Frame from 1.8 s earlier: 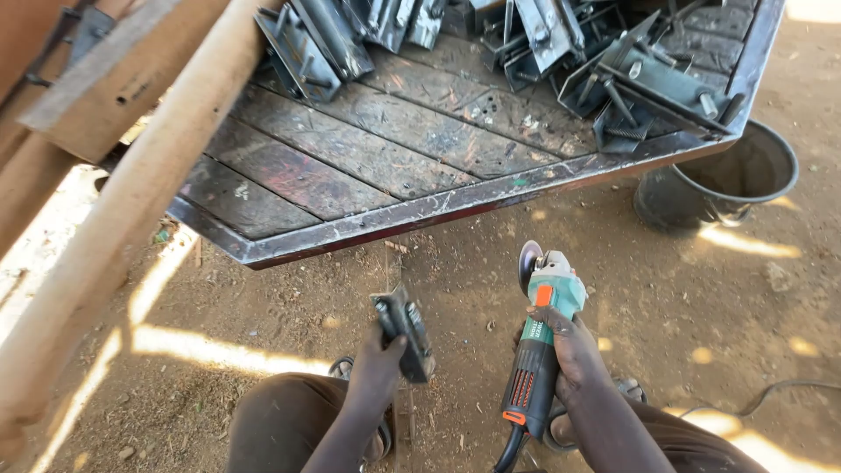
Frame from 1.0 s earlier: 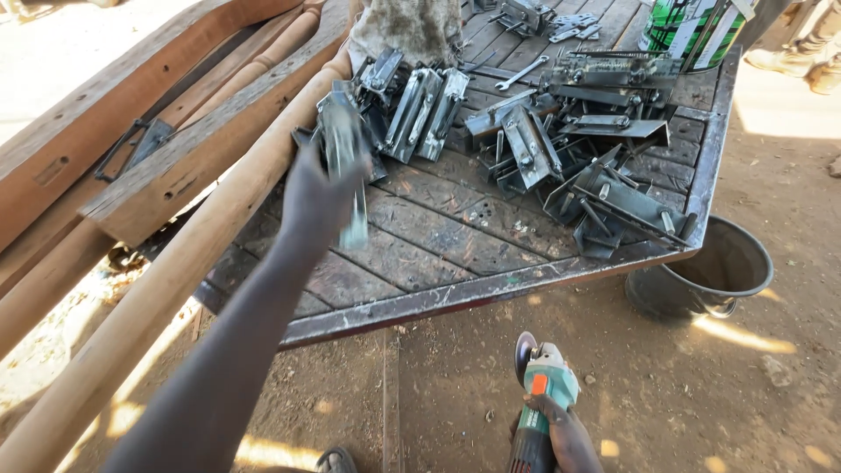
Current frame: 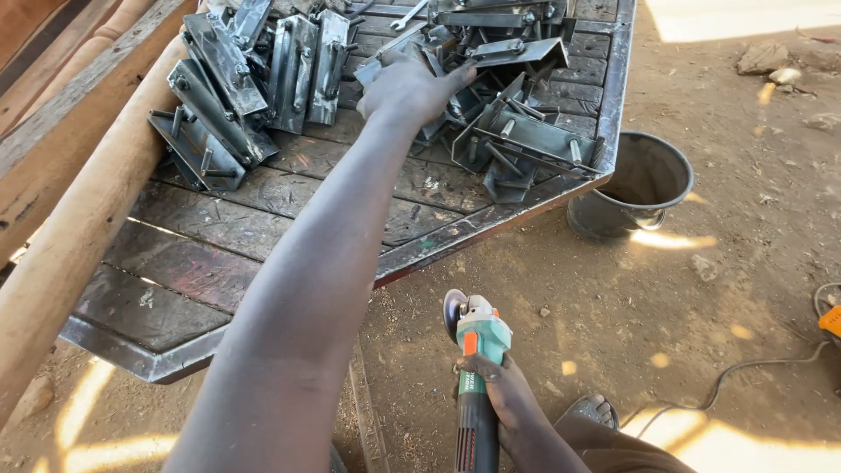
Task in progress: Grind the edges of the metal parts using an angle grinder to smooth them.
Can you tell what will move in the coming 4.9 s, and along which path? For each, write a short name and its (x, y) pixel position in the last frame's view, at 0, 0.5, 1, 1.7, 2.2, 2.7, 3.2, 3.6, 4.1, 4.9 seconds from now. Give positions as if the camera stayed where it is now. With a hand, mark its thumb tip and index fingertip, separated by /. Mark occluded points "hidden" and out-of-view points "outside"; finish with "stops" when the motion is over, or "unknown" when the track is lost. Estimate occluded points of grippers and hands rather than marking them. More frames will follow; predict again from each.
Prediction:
teal and black angle grinder: (480, 368) (483, 368) (489, 386) (457, 398) (455, 391) (456, 398) (458, 382) (463, 377) (480, 360) (476, 360)
steel angle bracket with bolts: (427, 72) (372, 71) (398, 411) (390, 346) (386, 344) (385, 339) (388, 336) (392, 344) stops
left hand: (475, 65)/(380, 54) (401, 101)/(363, 55) (387, 356)/(408, 385) (371, 308)/(390, 328) (368, 305)/(396, 324) (367, 302)/(389, 321) (371, 299)/(370, 330) (377, 305)/(384, 332) stops
right hand: (463, 360)/(475, 348) (467, 364)/(479, 350) (473, 379)/(485, 370) (435, 400)/(444, 372) (433, 393)/(444, 369) (432, 400)/(439, 375) (437, 386)/(448, 360) (442, 378)/(454, 356) (455, 359)/(474, 331) (451, 363)/(471, 332)

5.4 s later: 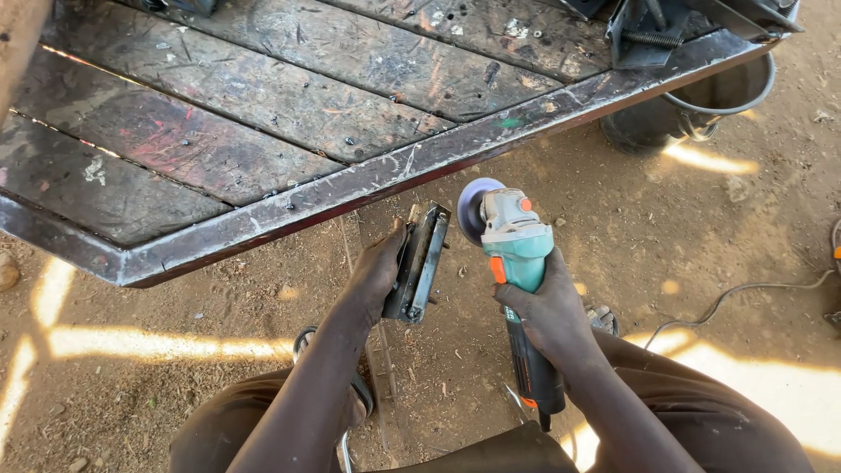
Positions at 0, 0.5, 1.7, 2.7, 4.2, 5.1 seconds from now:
teal and black angle grinder: (523, 286) (522, 286) (509, 286) (520, 287) (494, 315) (496, 313)
steel angle bracket with bolts: (418, 263) (418, 270) (429, 287) (429, 275) (393, 224) (389, 221)
left hand: (405, 225)/(420, 250) (409, 221)/(426, 253) (428, 240)/(442, 283) (425, 238)/(434, 265) (387, 204)/(390, 213) (370, 200)/(377, 212)
right hand: (492, 283)/(520, 251) (496, 290)/(520, 253) (492, 302)/(520, 264) (491, 299)/(525, 263) (490, 344)/(502, 301) (489, 340)/(499, 289)

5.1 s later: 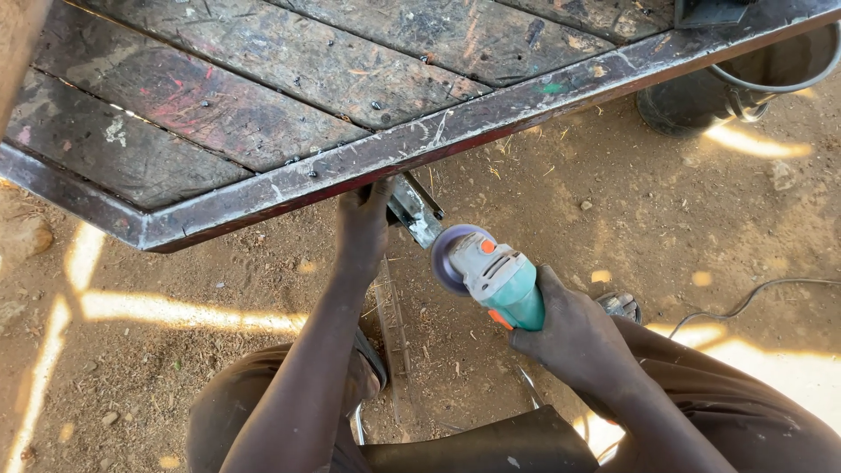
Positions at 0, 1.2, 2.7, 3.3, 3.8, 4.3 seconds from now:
teal and black angle grinder: (520, 307) (519, 293) (544, 269) (527, 282) (523, 283) (549, 267)
steel angle bracket with bolts: (411, 206) (414, 203) (462, 258) (442, 258) (438, 259) (451, 246)
left hand: (392, 184)/(399, 196) (389, 173)/(393, 185) (425, 187)/(439, 204) (403, 186)/(446, 217) (402, 183)/(427, 207) (418, 181)/(424, 195)
right hand: (513, 336)/(524, 283) (502, 315)/(529, 272) (514, 278)/(544, 238) (502, 305)/(523, 262) (503, 305)/(526, 265) (526, 283)/(551, 248)

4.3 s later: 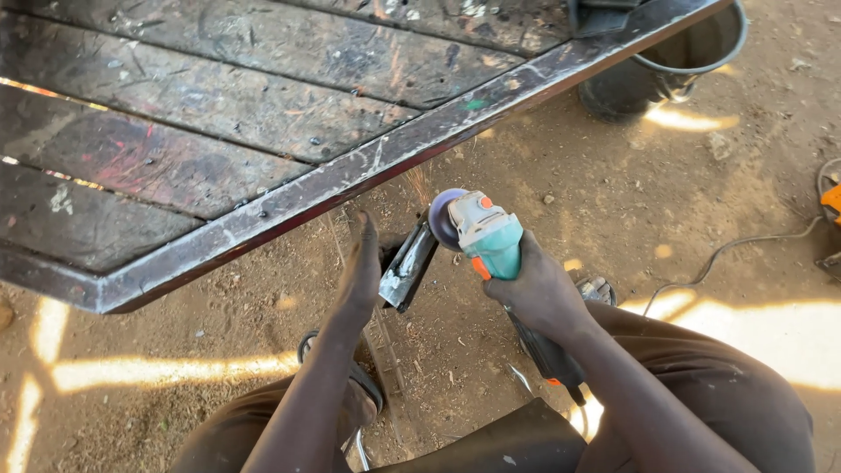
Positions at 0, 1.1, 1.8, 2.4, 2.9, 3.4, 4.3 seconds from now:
teal and black angle grinder: (506, 268) (504, 278) (502, 275) (524, 266) (513, 260) (487, 282) (479, 284)
steel angle bracket with bolts: (410, 261) (403, 235) (395, 231) (402, 243) (409, 262) (395, 259) (383, 245)
left hand: (363, 205)/(378, 216) (324, 218)/(384, 207) (313, 213)/(390, 216) (381, 226)/(394, 213) (382, 215)/(405, 245) (371, 219)/(394, 240) (350, 223)/(375, 233)
right hand: (485, 287)/(507, 249) (491, 306)/(506, 250) (489, 305)/(507, 250) (492, 287)/(512, 238) (484, 285)/(510, 236) (468, 311)/(482, 258) (464, 315)/(475, 248)

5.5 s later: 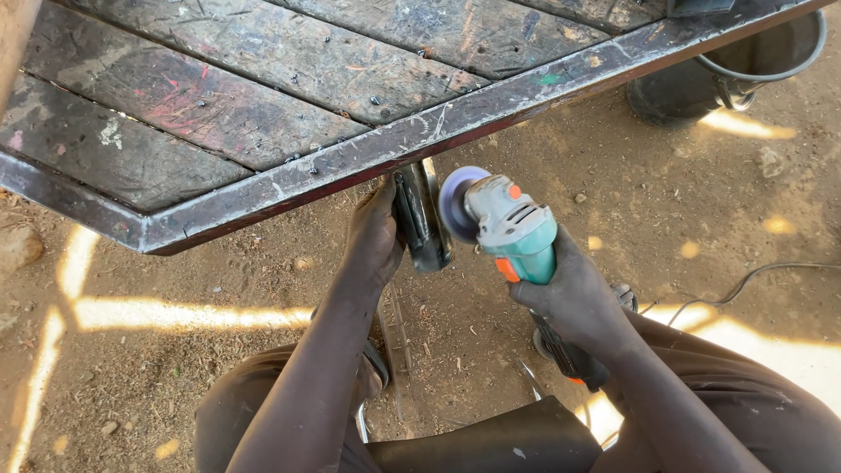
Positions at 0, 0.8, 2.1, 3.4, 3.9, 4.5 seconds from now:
teal and black angle grinder: (534, 268) (562, 272) (573, 296) (567, 267) stops
steel angle bracket with bolts: (422, 214) (347, 421) (402, 423) (470, 258) (468, 252) (470, 249)
left hand: (393, 171)/(406, 188) (313, 428)/(300, 395) (414, 463)/(373, 416) (476, 248)/(469, 259) (462, 223)/(462, 255) (452, 215)/(457, 251)
right hand: (502, 288)/(526, 234) (536, 284)/(548, 241) (542, 308)/(558, 260) (543, 284)/(583, 252) (532, 290)/(573, 259) (541, 288)/(575, 252)

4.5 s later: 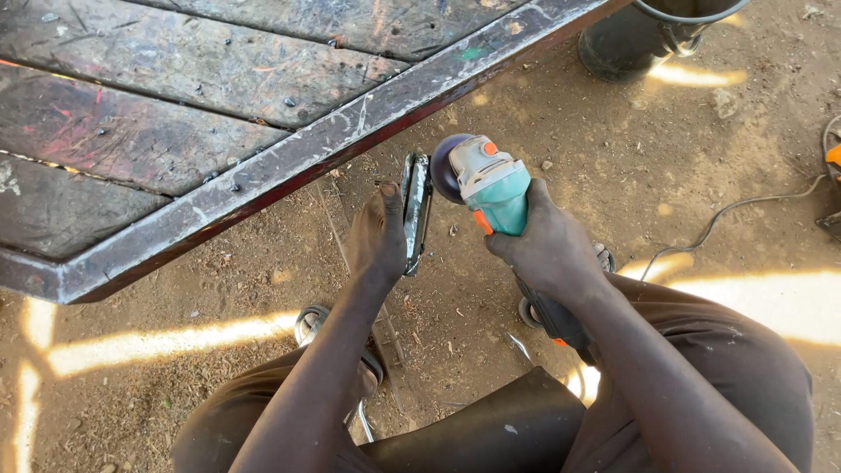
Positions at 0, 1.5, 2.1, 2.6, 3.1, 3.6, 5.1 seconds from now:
steel angle bracket with bolts: (415, 213) (424, 218) (421, 217) (411, 202) (408, 202) (432, 215) (393, 197)
left hand: (386, 179)/(405, 218) (402, 185)/(418, 227) (383, 188)/(407, 225) (356, 174)/(370, 175) (415, 210)/(409, 193) (431, 240)/(428, 225) (384, 156)/(395, 192)
right hand: (487, 239)/(519, 198) (498, 240)/(523, 206) (498, 245)/(520, 210) (495, 258)/(512, 211) (504, 239)/(536, 189) (505, 232)/(534, 177) (497, 232)/(507, 188)

